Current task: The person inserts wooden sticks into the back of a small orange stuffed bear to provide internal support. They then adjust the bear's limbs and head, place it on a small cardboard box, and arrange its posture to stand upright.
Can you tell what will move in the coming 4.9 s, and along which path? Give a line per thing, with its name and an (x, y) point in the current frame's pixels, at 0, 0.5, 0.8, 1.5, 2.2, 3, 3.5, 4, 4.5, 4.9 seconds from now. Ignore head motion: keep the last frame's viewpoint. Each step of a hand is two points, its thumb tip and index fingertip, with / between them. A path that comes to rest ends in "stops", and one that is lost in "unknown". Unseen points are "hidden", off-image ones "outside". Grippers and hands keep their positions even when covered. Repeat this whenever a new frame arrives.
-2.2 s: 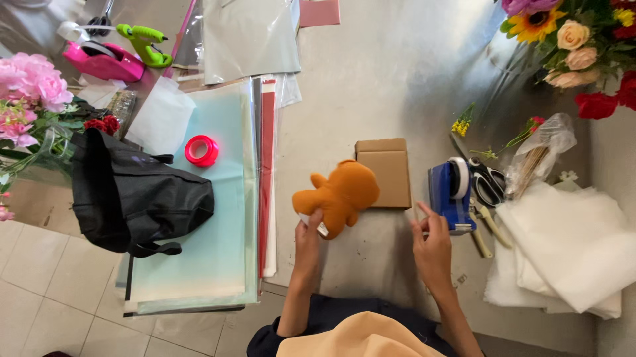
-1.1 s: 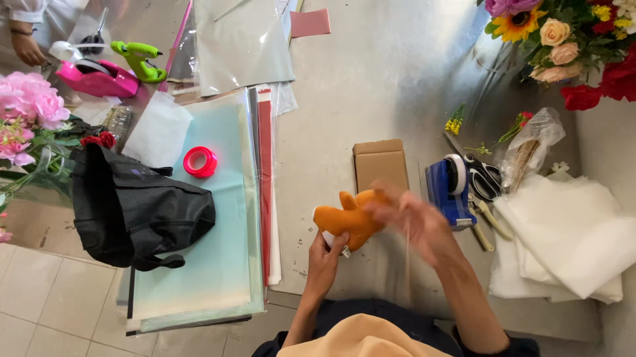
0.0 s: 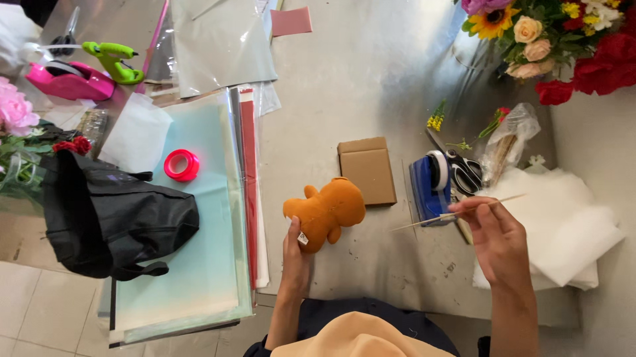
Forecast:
orange stuffed bear: (325, 212) (367, 225) (368, 222) (365, 219) (365, 218) (328, 211) (335, 198) (352, 204) (366, 205) (371, 207)
thin wooden stick: (457, 213) (423, 246) (418, 238) (451, 254) (480, 253) (419, 258) (415, 259) (420, 267) (426, 265) (430, 263)
left hand: (293, 223)/(315, 215) (324, 215)/(334, 236) (349, 237)/(323, 199) (354, 231)/(326, 199) (364, 240)/(340, 212) (354, 276)/(337, 224) (362, 246)/(329, 207) (378, 241)/(346, 213) (407, 240)/(397, 223) (408, 243)/(404, 225)
right hand: (483, 212)/(466, 210) (388, 237)/(390, 221) (402, 227)/(404, 226) (402, 259)/(422, 232) (399, 235)/(415, 246) (389, 236)/(382, 238) (388, 251)/(382, 239) (399, 254)/(398, 251) (405, 245)/(403, 240) (409, 237)/(409, 234)

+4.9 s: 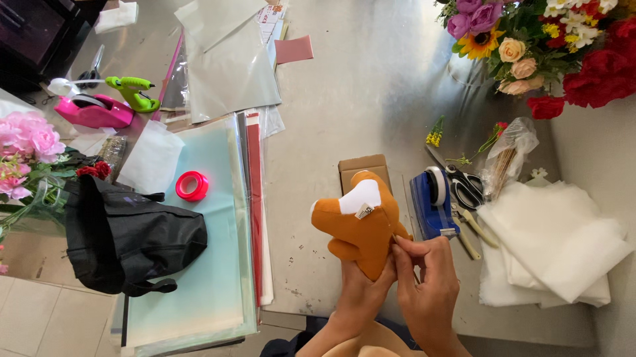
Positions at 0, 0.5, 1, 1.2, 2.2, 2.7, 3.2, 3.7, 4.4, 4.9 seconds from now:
orange stuffed bear: (362, 223) (358, 208) (361, 215) (363, 218) (384, 229) (384, 232) (384, 233) (394, 238) (388, 233) (396, 240)
thin wooden stick: (419, 278) (416, 272) (423, 275) (423, 275) (448, 279) (441, 284) (437, 284) (452, 284) (445, 283) (446, 281)
left hand: (397, 258)/(394, 240) (380, 238)/(366, 216) (385, 242)/(383, 239) (390, 248)/(392, 242) (382, 236)/(361, 207) (371, 229)/(364, 214) (358, 227)/(356, 216) (385, 252)/(368, 226) (372, 254)/(356, 229) (386, 266)/(371, 241)
right hand: (399, 253)/(399, 250) (393, 258)/(398, 250) (397, 251)/(401, 250) (398, 252)/(400, 250) (407, 256)/(410, 253) (413, 267)/(410, 257) (418, 273)/(404, 254) (424, 269)/(426, 267) (419, 273)/(423, 270) (426, 273)/(426, 273)

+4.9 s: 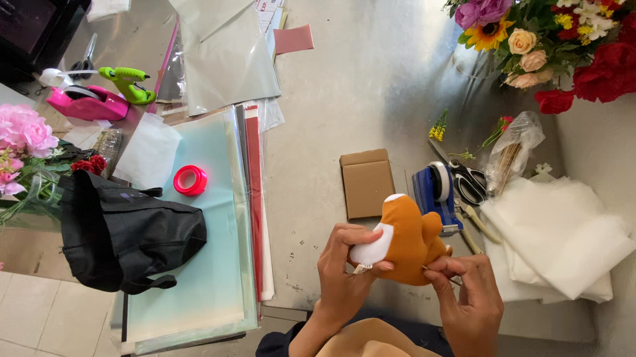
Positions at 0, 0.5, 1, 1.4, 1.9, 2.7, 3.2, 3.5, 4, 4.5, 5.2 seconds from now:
orange stuffed bear: (402, 241) (405, 248) (405, 246) (405, 242) (404, 242) (419, 246) (386, 229) (365, 218) (350, 211) (358, 218) (367, 223)
thin wooden stick: (452, 282) (447, 283) (446, 281) (444, 278) (443, 278) (442, 276) (413, 253) (394, 239) (378, 225) (381, 234) (379, 209)
left hand: (393, 268)/(376, 242) (386, 270)/(383, 249) (378, 265)/(375, 250) (376, 257)/(377, 246) (377, 257)/(380, 252) (397, 263)/(390, 256) (355, 216)/(356, 226) (303, 223)/(304, 196) (349, 234)/(344, 212) (373, 241)/(369, 225) (388, 253)/(385, 232)
right hand: (432, 274)/(432, 274) (431, 278)/(433, 281) (431, 274)/(431, 279) (429, 270)/(431, 273) (428, 270)/(428, 274) (434, 270)/(457, 285) (410, 266)/(416, 255) (423, 266)/(425, 264) (396, 263)/(399, 260) (397, 273)/(394, 267) (402, 263)/(410, 244)

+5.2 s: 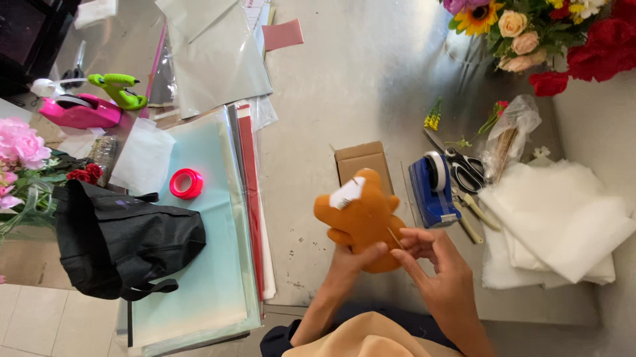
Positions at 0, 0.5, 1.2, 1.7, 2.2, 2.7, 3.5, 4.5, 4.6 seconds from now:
orange stuffed bear: (362, 218) (354, 222) (357, 225) (342, 237) (340, 231) (341, 235) (343, 217) stops
thin wooden stick: (373, 203) (346, 203) (346, 196) (337, 209) (343, 203) (342, 208) (325, 187) stops
thin wooden stick: (407, 196) (407, 196) (407, 196) (407, 196) (407, 196) (402, 222) (384, 267) (417, 264) (417, 263)
left hand: (384, 248)/(380, 226) (378, 250)/(376, 231) (369, 249)/(369, 231) (360, 261)/(360, 243) (341, 240)/(327, 223) (340, 240)/(303, 220) (326, 225)/(304, 217) (337, 236)/(304, 226) (339, 236)/(306, 226)
right hand: (397, 257)/(405, 237) (400, 257)/(400, 252) (390, 258)/(387, 233) (373, 265)/(372, 251) (416, 261)/(411, 239) (410, 254)/(402, 254) (374, 260)/(366, 251) (390, 251)/(388, 245) (391, 249)/(388, 243)

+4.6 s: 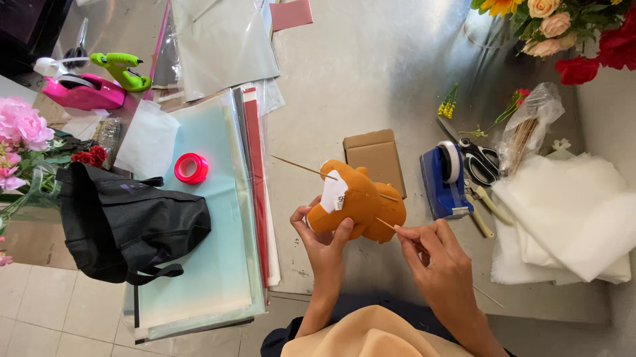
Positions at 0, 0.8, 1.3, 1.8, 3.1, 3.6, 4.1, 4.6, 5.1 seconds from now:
orange stuffed bear: (356, 205) (359, 206) (355, 220) (356, 227) (358, 231) (377, 214) (369, 214) (378, 219) (390, 223)
thin wooden stick: (335, 179) (352, 171) (337, 189) (330, 198) (338, 206) (359, 191) (348, 190) (356, 193) (371, 200)
thin wooden stick: (439, 263) (440, 265) (432, 269) (418, 278) (428, 281) (450, 269) (440, 273) (444, 267) (442, 267)
left hand: (348, 226)/(313, 215) (378, 238)/(379, 223) (389, 251)/(378, 258) (389, 259)/(384, 268) (388, 267)/(388, 267) (380, 261)/(343, 204) (352, 226)/(337, 204) (353, 226)/(347, 212) (367, 235)/(364, 220)
right hand: (402, 242)/(399, 236) (402, 248)/(397, 242) (394, 251)/(392, 247) (387, 258)/(385, 253) (383, 253)/(384, 253) (406, 244)/(404, 239) (404, 261)/(402, 252) (406, 253)/(406, 253) (413, 255)/(415, 256)

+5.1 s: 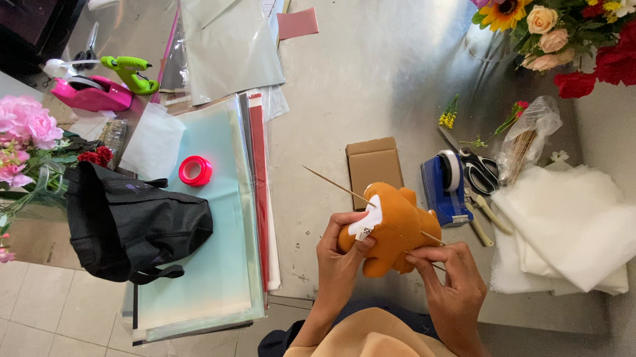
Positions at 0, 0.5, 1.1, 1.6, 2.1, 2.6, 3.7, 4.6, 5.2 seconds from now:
orange stuffed bear: (392, 228) (399, 221) (390, 229) (394, 231) (386, 226) (393, 229) (405, 229) (375, 216) (368, 212)
thin wooden stick: (374, 205) (378, 205) (374, 208) (377, 214) (370, 211) (376, 216) (381, 222) (347, 201) (340, 193)
thin wooden stick: (443, 270) (447, 266) (440, 271) (440, 272) (434, 275) (438, 272) (439, 271) (413, 252) (379, 230)
left hand: (370, 240)/(366, 225) (375, 232)/(369, 224) (375, 239)/(365, 227) (382, 248)/(371, 235) (372, 244)/(360, 229) (376, 248)/(370, 237) (375, 243)/(374, 253) (365, 234)/(342, 186) (342, 216)/(327, 181)
right hand: (414, 260)/(416, 262) (423, 257)/(425, 255) (417, 261)/(419, 264) (417, 262)/(421, 265) (409, 263)/(411, 265) (414, 262)/(419, 265) (413, 262)/(417, 263) (419, 260)/(418, 255) (416, 254)/(418, 243)

